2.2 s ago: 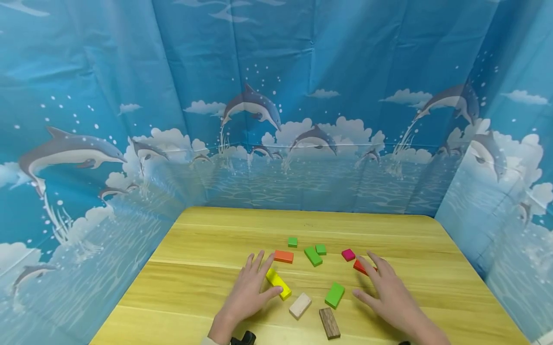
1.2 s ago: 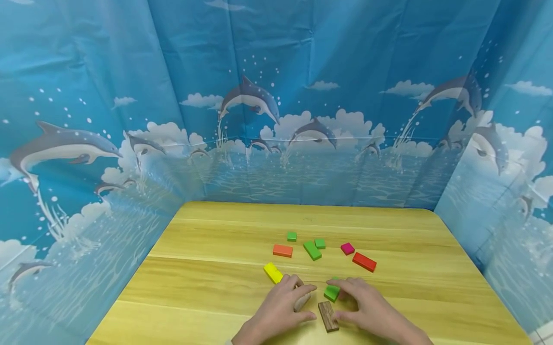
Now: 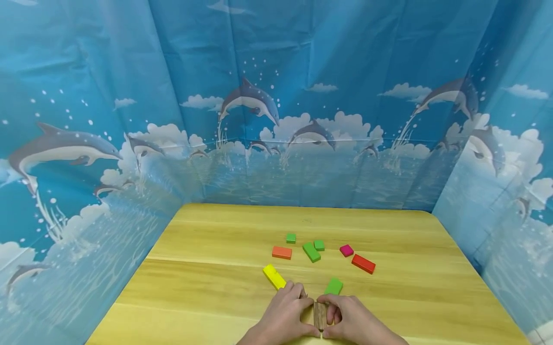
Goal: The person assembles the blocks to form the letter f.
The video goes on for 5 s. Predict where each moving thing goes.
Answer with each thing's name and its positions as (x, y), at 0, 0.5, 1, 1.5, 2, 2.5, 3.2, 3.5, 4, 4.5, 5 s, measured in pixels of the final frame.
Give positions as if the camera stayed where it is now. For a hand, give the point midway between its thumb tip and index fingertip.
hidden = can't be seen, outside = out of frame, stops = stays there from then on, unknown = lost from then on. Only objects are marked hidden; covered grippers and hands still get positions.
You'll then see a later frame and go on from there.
long yellow block: (275, 278) (275, 278) (275, 278) (275, 278) (275, 278) (275, 278) (276, 279) (277, 277) (278, 276) (279, 271) (298, 272)
left hand: (327, 319) (324, 324) (322, 323) (322, 317) (308, 286) (287, 269) (286, 278) (287, 277) (287, 274) (288, 270) (308, 270)

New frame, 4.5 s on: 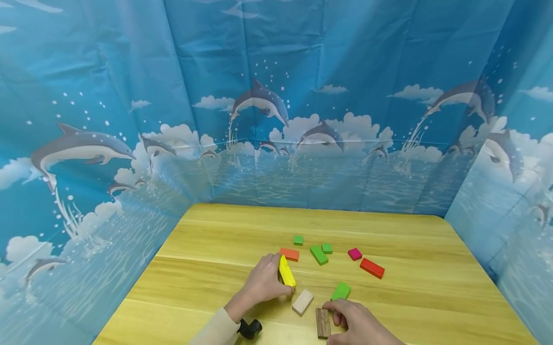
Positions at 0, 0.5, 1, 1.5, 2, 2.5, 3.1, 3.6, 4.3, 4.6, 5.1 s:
long yellow block: (287, 272) (307, 274) (320, 283) (319, 286) stops
left hand: (296, 271) (316, 273) (330, 283) (330, 286) (332, 287) (333, 287) (330, 282) (319, 285) (315, 301) stops
right hand: (333, 324) (333, 324) (333, 325) (334, 323) (336, 323) (336, 325) (337, 320) (337, 310) (329, 307) stops

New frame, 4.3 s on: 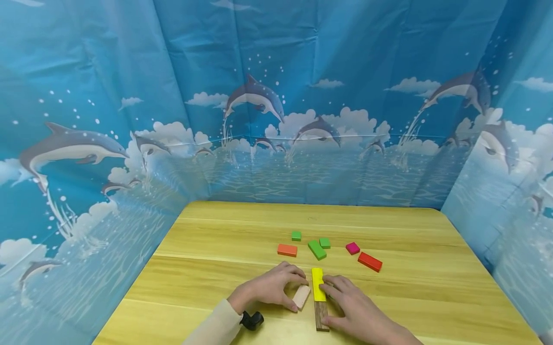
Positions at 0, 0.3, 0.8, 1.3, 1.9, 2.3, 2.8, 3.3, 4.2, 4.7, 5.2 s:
pale beige wooden block: (301, 297) (300, 296) (300, 292) (300, 286) (306, 270) (311, 265) (316, 260) stops
left hand: (313, 296) (313, 296) (313, 292) (311, 285) (318, 271) (322, 269) (328, 261) (326, 256) (322, 255) (302, 244) (297, 246)

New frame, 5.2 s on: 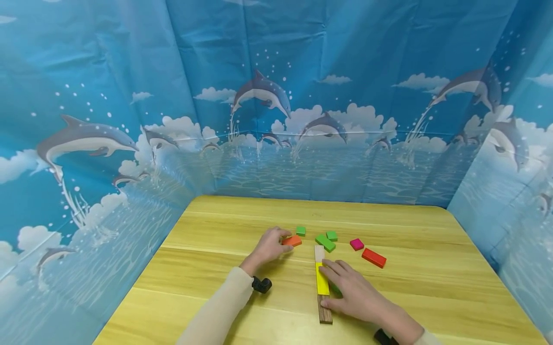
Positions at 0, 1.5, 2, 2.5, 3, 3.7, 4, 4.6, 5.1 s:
orange block: (292, 241) (292, 241) (298, 243) (303, 246) stops
left hand: (302, 241) (302, 242) (307, 243) (312, 246) (315, 250) (316, 247) (318, 249) (327, 265) (335, 277)
right hand: (328, 284) (326, 284) (326, 284) (326, 285) (326, 285) (327, 282) (327, 280) (342, 270) (347, 279)

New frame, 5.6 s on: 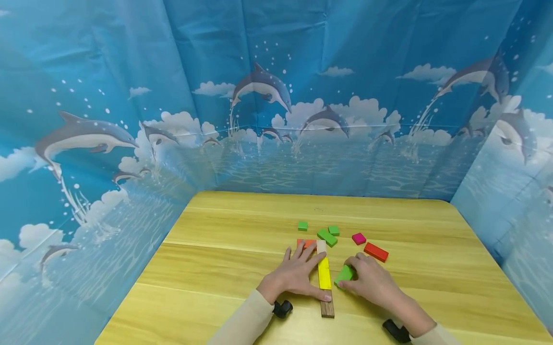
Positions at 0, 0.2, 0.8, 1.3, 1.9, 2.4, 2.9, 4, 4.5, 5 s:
green rectangular block: (345, 275) (343, 274) (341, 267) (341, 253) (337, 246) stops
right hand: (349, 275) (348, 274) (346, 262) (349, 249) (347, 242) (346, 239) (345, 242) (343, 228) (333, 227) (329, 230)

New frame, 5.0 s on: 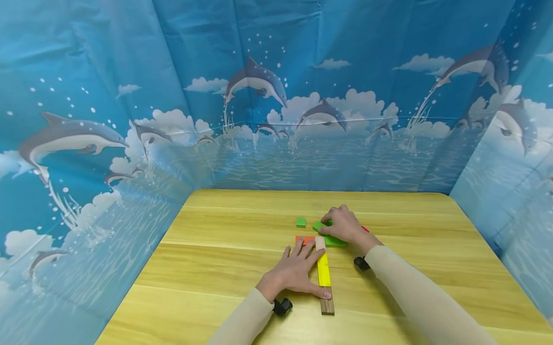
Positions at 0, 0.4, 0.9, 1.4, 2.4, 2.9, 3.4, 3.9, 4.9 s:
right hand: (328, 226) (326, 226) (324, 225) (324, 219) (325, 221) (327, 226) (327, 225) (334, 233) (342, 235)

